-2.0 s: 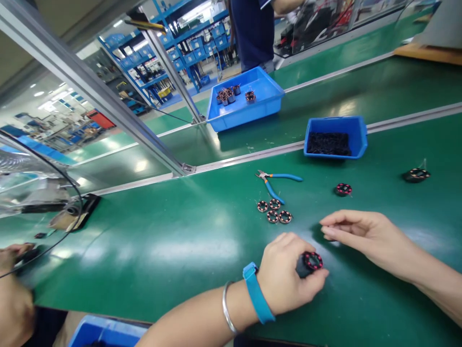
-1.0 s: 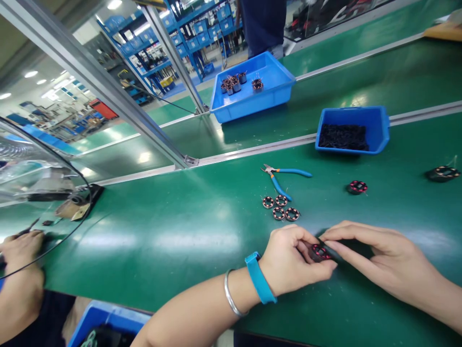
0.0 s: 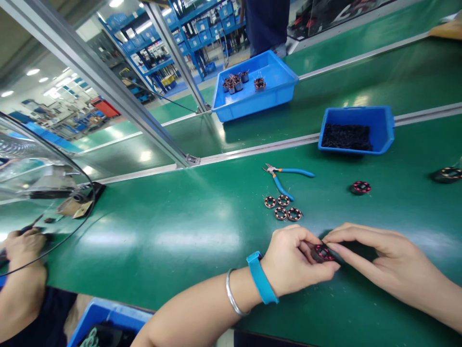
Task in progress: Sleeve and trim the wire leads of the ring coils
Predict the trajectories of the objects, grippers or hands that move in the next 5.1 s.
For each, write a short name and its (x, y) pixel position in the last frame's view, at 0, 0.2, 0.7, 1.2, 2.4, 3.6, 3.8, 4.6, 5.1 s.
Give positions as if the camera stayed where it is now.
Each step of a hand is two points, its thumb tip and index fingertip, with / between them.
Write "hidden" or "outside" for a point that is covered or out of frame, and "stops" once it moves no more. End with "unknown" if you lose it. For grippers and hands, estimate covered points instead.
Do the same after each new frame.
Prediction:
red-wound ring coil: (322, 254) (322, 249) (321, 249) (322, 251) (328, 251) (262, 224) stops
red-wound ring coil: (360, 187) (360, 187) (360, 187) (360, 187) (360, 187) (367, 190) (368, 190) (317, 229) (315, 228)
left hand: (359, 281)/(322, 255) (357, 276)/(323, 249) (346, 269)/(325, 247) (333, 262)/(330, 251) (339, 258)/(334, 252) (360, 211)/(363, 173) (376, 204)/(362, 162) (324, 239)/(317, 228) (322, 234)/(316, 228)
right hand: (327, 242)/(325, 250) (329, 243)/(325, 250) (338, 245)/(328, 251) (346, 246)/(338, 254) (335, 245)/(329, 256) (329, 142)/(335, 134) (333, 139)/(339, 131) (345, 224)/(335, 229) (341, 224)/(330, 230)

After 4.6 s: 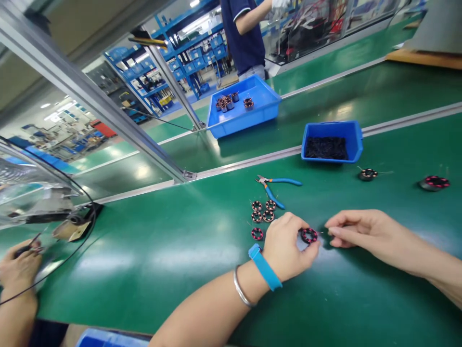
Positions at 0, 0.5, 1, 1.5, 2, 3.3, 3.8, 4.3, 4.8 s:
red-wound ring coil: (308, 235) (307, 234) (307, 235) (308, 235) (309, 236) (316, 241) (313, 243) (292, 235) (275, 229)
left hand: (316, 244)/(309, 234) (314, 240)/(308, 234) (315, 240)/(308, 235) (316, 240)/(309, 236) (318, 241)/(310, 237) (327, 250)/(319, 241) (328, 247)/(317, 239) (369, 208)/(360, 189) (350, 226)/(344, 228)
right hand: (328, 228)/(325, 235) (325, 228)/(321, 235) (324, 229)/(316, 235) (323, 228)/(319, 236) (320, 232)/(318, 241) (326, 231)/(325, 241) (324, 236)/(313, 246) (433, 144)/(433, 151) (374, 183)/(364, 186)

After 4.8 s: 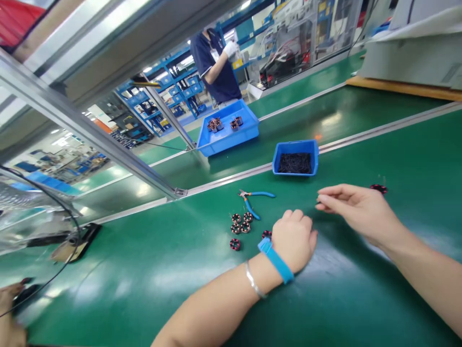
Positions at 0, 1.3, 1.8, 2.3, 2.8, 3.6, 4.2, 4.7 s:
copper-wound ring coil: hidden (285, 255) (285, 256) (283, 253) (285, 253) (275, 246) (260, 231) (260, 231)
left hand: (316, 233)/(310, 235) (294, 260)/(288, 253) (293, 260)/(288, 253) (291, 258)/(286, 250) (294, 261)/(287, 251) (278, 244)/(275, 242) (313, 269)/(303, 233) (303, 279)/(282, 255)
right hand: (316, 195)/(318, 197) (283, 253)/(300, 254) (282, 251)/(300, 255) (281, 250)/(279, 235) (287, 247)/(291, 257) (315, 200)/(321, 199) (331, 195)/(337, 196) (296, 220)/(301, 218)

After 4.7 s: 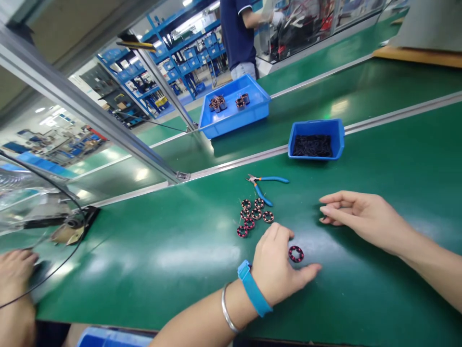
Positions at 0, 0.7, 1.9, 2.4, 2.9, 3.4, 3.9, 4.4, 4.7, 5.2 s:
red-wound ring coil: (296, 254) (301, 239) (300, 237) (300, 238) (302, 240) (304, 243) stops
left hand: (318, 266)/(296, 242) (305, 245)/(305, 234) (312, 244)/(296, 240) (312, 245)/(297, 240) (315, 249)/(298, 244) (322, 255)/(305, 245) (323, 255)/(307, 246) (323, 252)/(306, 247) (319, 255)/(307, 248) (318, 255)/(299, 246)
right hand: (319, 207)/(318, 205) (310, 218)/(309, 214) (305, 215)/(306, 212) (306, 214)/(307, 212) (303, 222)/(305, 219) (313, 233)/(308, 241) (316, 236)/(317, 246) (315, 235)/(318, 248) (313, 237)/(315, 250) (316, 192)/(316, 194)

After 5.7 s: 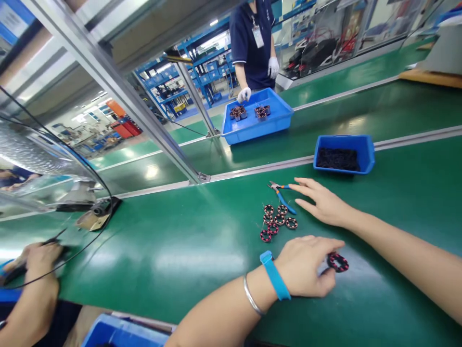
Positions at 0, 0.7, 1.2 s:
red-wound ring coil: (337, 262) (326, 257) (326, 257)
blue-handled cutting pliers: (282, 191) (317, 191) (354, 210)
left hand: (331, 276)/(343, 246) (341, 279)/(325, 242) (340, 279)/(321, 250)
right hand: (296, 199)/(289, 190) (314, 205)/(313, 183) (352, 223)/(346, 208)

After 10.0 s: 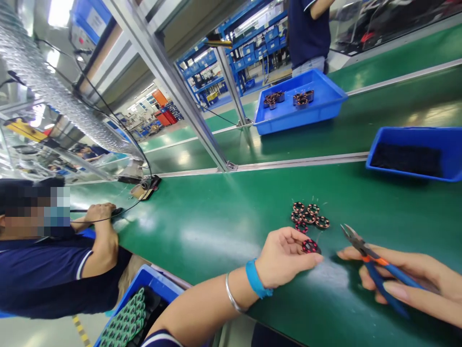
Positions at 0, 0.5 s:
red-wound ring coil: (310, 248) (344, 272)
left hand: (337, 269)/(304, 245) (371, 302)/(343, 274)

